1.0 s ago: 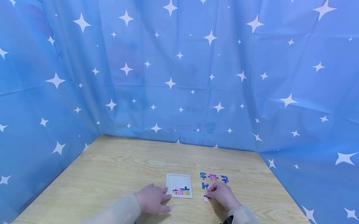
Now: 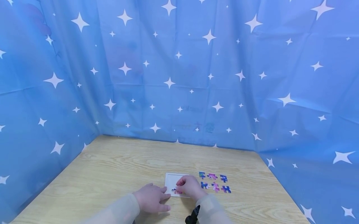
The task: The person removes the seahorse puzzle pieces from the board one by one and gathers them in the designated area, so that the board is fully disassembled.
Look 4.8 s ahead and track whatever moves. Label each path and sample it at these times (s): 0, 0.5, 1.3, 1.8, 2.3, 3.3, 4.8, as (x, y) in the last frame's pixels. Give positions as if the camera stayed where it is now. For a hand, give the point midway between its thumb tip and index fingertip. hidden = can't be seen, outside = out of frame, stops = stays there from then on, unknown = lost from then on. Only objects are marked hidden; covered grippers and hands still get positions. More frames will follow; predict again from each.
pink and blue puzzle piece: (177, 191) (177, 191) (176, 191) (176, 191) (176, 191) (176, 190) (206, 193)
right hand: (181, 189) (181, 190) (181, 191) (181, 191) (181, 191) (181, 188) (211, 190)

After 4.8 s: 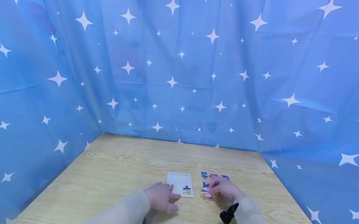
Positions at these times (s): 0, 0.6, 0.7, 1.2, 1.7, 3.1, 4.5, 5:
pink and blue puzzle piece: (208, 193) (222, 199) stops
right hand: (213, 191) (228, 198) (228, 198) (227, 198) (207, 188) (191, 190) stops

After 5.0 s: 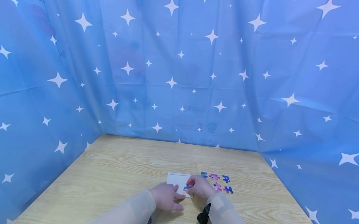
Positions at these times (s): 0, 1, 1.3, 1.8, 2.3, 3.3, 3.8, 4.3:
yellow and blue puzzle piece: (187, 191) (188, 191) (187, 191) (188, 191) (188, 190) (217, 194) (231, 198) hidden
right hand: (191, 189) (192, 188) (192, 187) (192, 187) (193, 186) (223, 190) (236, 194) unknown

